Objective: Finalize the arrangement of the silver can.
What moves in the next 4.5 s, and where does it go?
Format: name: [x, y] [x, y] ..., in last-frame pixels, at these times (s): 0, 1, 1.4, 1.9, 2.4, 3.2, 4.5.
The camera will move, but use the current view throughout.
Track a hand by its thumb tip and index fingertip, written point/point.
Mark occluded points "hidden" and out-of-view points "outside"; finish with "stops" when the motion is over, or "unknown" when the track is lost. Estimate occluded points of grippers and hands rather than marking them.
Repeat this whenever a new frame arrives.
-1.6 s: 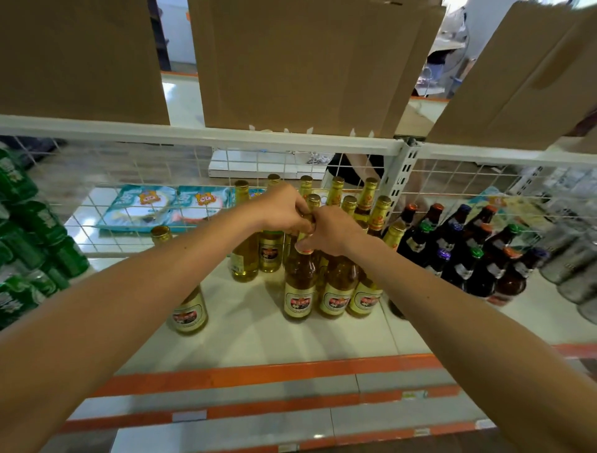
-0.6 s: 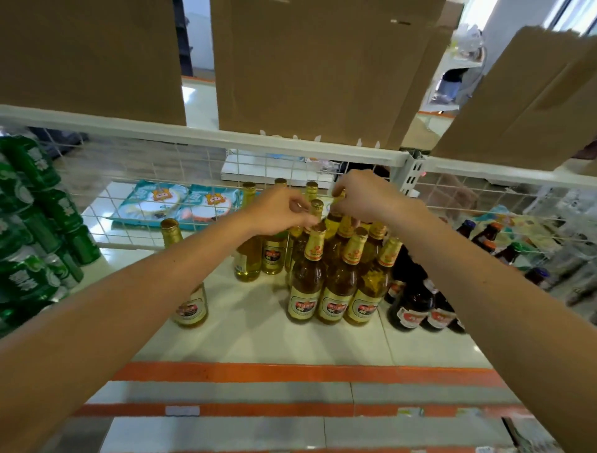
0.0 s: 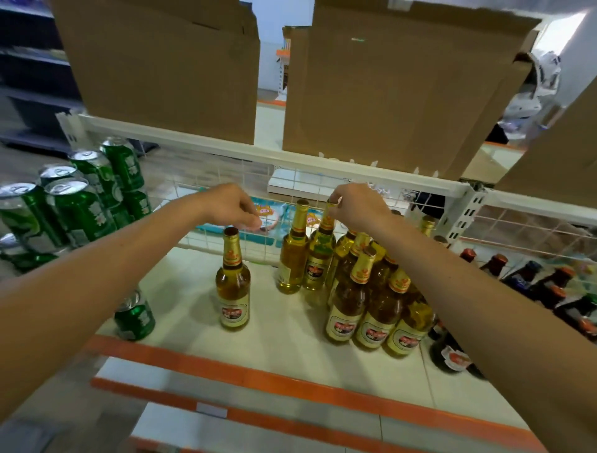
amber glass beer bottle: [293, 254] [281, 268] [289, 270] [304, 269] [316, 266] [305, 262] [305, 262]
amber glass beer bottle: [233, 285] [233, 285] [233, 285] [233, 285] [233, 285] [233, 285] [312, 294]
left hand: [262, 223]/[259, 220] [290, 233]/[288, 231] [295, 243]/[292, 237] [311, 269]/[304, 247] [322, 271]/[319, 251] [238, 194]/[243, 185] [311, 326]/[303, 313]
right hand: [327, 207]/[331, 200] [303, 226]/[293, 224] [300, 228]/[306, 227] [310, 230]/[320, 222] [323, 230]/[335, 228] [255, 222]/[265, 211] [306, 251]/[312, 233]

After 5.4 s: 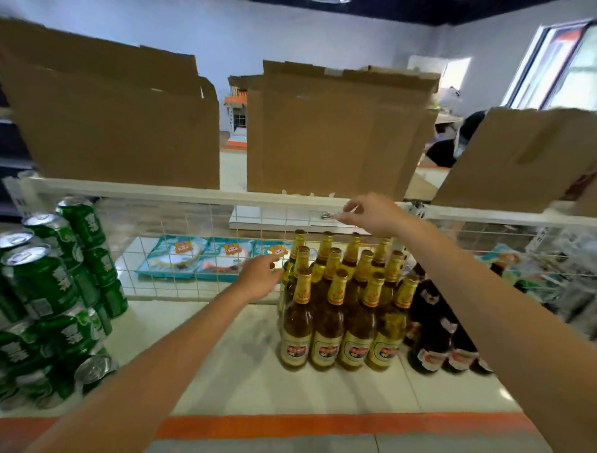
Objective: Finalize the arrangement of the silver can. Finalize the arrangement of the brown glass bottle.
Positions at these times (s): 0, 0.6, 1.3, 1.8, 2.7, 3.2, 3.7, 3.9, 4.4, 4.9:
green beer can: [39, 280] [39, 280] [39, 280] [39, 280] [39, 280] [39, 280] [53, 286] [87, 259] [189, 310] [203, 344]
left hand: [284, 270]/[280, 257] [345, 253]/[327, 238] [344, 253]/[334, 237] [336, 229]/[320, 221] outside [41, 262]/[19, 236] [66, 259]/[25, 239] [97, 249]/[55, 214] [149, 240]/[141, 222] [20, 234]/outside
right hand: [335, 215]/[344, 212] [361, 250]/[368, 241] [362, 251]/[368, 241] [353, 231]/[359, 224] [80, 280]/[106, 251] [78, 311]/[102, 277] [79, 297]/[101, 266] [72, 286]/[95, 246] [169, 320]/[191, 290] [177, 355]/[202, 323]

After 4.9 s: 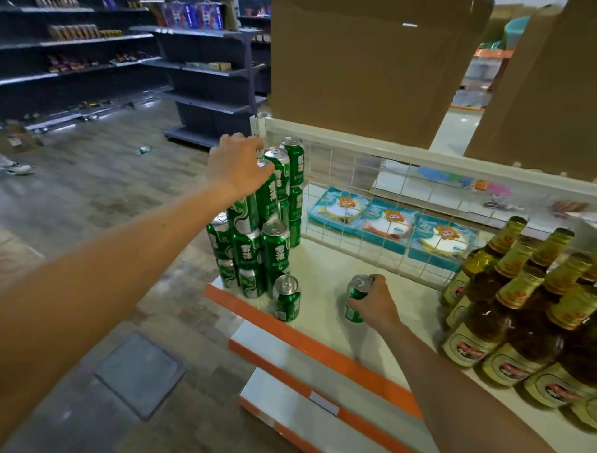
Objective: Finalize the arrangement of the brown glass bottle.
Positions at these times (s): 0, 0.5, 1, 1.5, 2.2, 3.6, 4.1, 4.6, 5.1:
green beer can: [358, 299] [388, 299] [403, 292] stops
green beer can: [243, 211] [229, 207] [362, 259] [387, 298] [408, 324] [400, 323] stops
green beer can: [266, 191] [266, 191] [266, 191] [266, 191] [266, 191] [301, 194] [372, 291] [370, 306] [375, 302]
green beer can: [275, 245] [275, 245] [275, 245] [275, 245] [275, 245] [275, 245] [275, 245] [276, 244] [297, 246]
left hand: [273, 164]/[260, 146] [256, 200]/[238, 187] [376, 261]/[373, 236] [398, 300]/[387, 282] [347, 213]/[346, 205] [316, 189]/[297, 179] [343, 232]/[337, 213] [281, 245]/[289, 215] [296, 249]/[307, 221]
right hand: [344, 301]/[368, 281] [382, 297]/[410, 284] [397, 268]/[416, 249] [386, 306]/[401, 270] [396, 328]/[422, 309] [295, 204]/[326, 174] [359, 293]/[379, 265] [363, 296]/[377, 284] [337, 273]/[354, 246]

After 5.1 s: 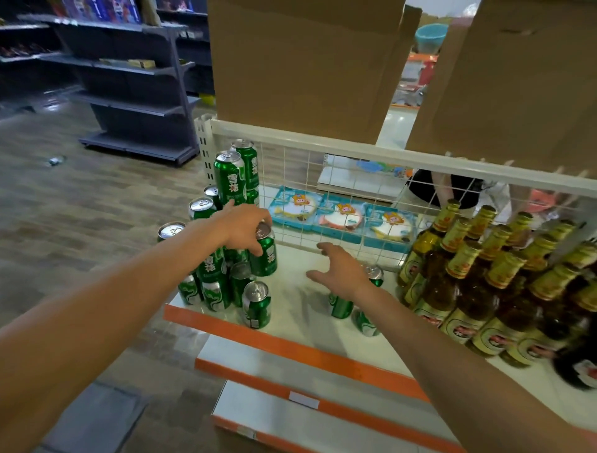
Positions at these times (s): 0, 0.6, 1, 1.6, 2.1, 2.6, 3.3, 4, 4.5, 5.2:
green beer can: [263, 250] [331, 303] [346, 323] [344, 331] [351, 330] stops
green beer can: [257, 305] [257, 305] [261, 308] [266, 309] [323, 314] stops
green beer can: [230, 177] [230, 177] [230, 177] [230, 177] [230, 177] [235, 172] [292, 201] [351, 256] [354, 262] [351, 250]
green beer can: [246, 163] [246, 163] [246, 163] [246, 163] [246, 163] [246, 163] [246, 163] [246, 163] [247, 163] [327, 214]
left hand: [264, 254]/[271, 224] [307, 289]/[315, 253] [259, 313]/[279, 279] [264, 310]/[279, 289] [325, 317]/[334, 287] [238, 166]/[231, 151] [306, 193]/[285, 164] [278, 161]/[275, 151] [259, 159]/[239, 147] [334, 225]/[327, 185]
right hand: [307, 272]/[319, 243] [322, 315]/[339, 281] [337, 331]/[359, 306] [341, 299]/[357, 283] [353, 288]/[366, 279] [286, 250]/[298, 235] [282, 217]/[305, 191] [340, 255]/[361, 235] [344, 247]/[360, 234] [320, 212]/[334, 207]

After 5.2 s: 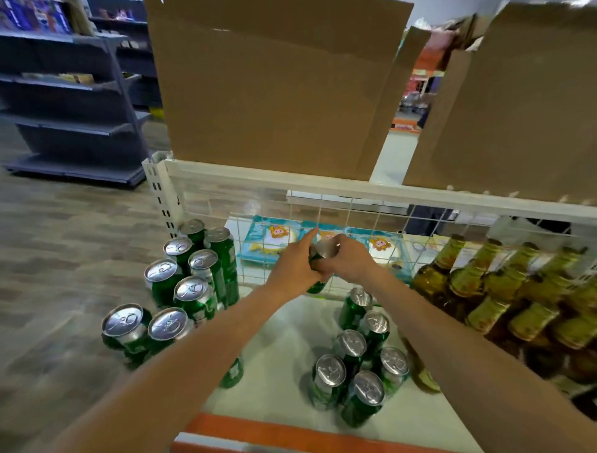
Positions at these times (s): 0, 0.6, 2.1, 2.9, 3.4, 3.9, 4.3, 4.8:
green beer can: [320, 264] [332, 321] hidden hidden hidden hidden hidden hidden
green beer can: [220, 250] [225, 250] [311, 342] [322, 340] stops
green beer can: [206, 271] [206, 271] [212, 275] [296, 295] [306, 312] [318, 316] [327, 310] [329, 307]
green beer can: [194, 299] [194, 299] [194, 299] [194, 299] [199, 308] [202, 306] [251, 304] [295, 361]
left hand: [330, 279]/[317, 229] [233, 246]/[224, 222] [222, 278]/[219, 251] [301, 264]/[289, 239] [229, 289]/[226, 266] [217, 306]/[215, 286] [266, 296]/[262, 277] [308, 362]/[301, 335]
right hand: [313, 265]/[328, 256] [326, 322]/[336, 298] [308, 345]/[309, 314] [286, 296]/[298, 265] [303, 322]/[308, 299] [319, 319]/[325, 305] [312, 290]/[322, 286] [330, 302]/[337, 299]

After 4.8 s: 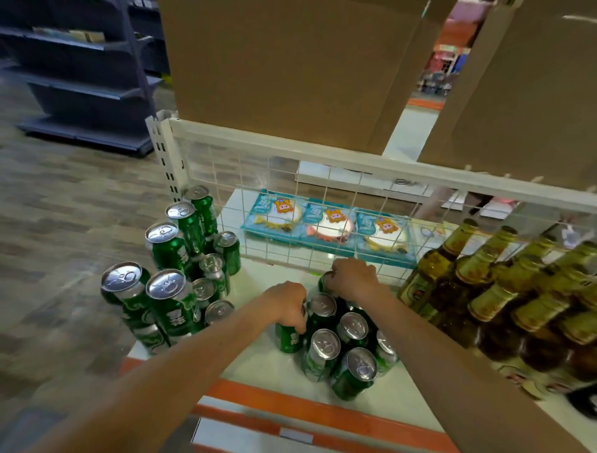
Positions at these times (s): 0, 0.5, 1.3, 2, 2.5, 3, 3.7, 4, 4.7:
green beer can: [166, 248] [171, 248] [261, 244] [299, 287] [305, 287] stops
green beer can: [186, 225] [186, 225] [186, 225] [188, 236] [189, 233] [273, 270] [274, 310] [275, 302] [275, 302]
green beer can: [201, 208] [201, 208] [201, 208] [201, 208] [201, 208] [201, 208] [189, 208] [195, 210] [291, 233]
left hand: [302, 333]/[298, 307] [203, 208]/[199, 196] [276, 240]/[267, 230] [202, 202]/[199, 186] [205, 225]/[193, 208] [286, 262]/[275, 252] [189, 205]/[181, 195] [216, 204]/[187, 188] [304, 235]/[292, 191]
right hand: [329, 278]/[337, 275] [270, 264]/[279, 253] [246, 248]/[269, 206] [299, 291]/[298, 275] [285, 265]/[300, 250] [263, 279]/[277, 239] [251, 291]/[270, 270] [254, 274]/[268, 261] [282, 240]/[304, 203]

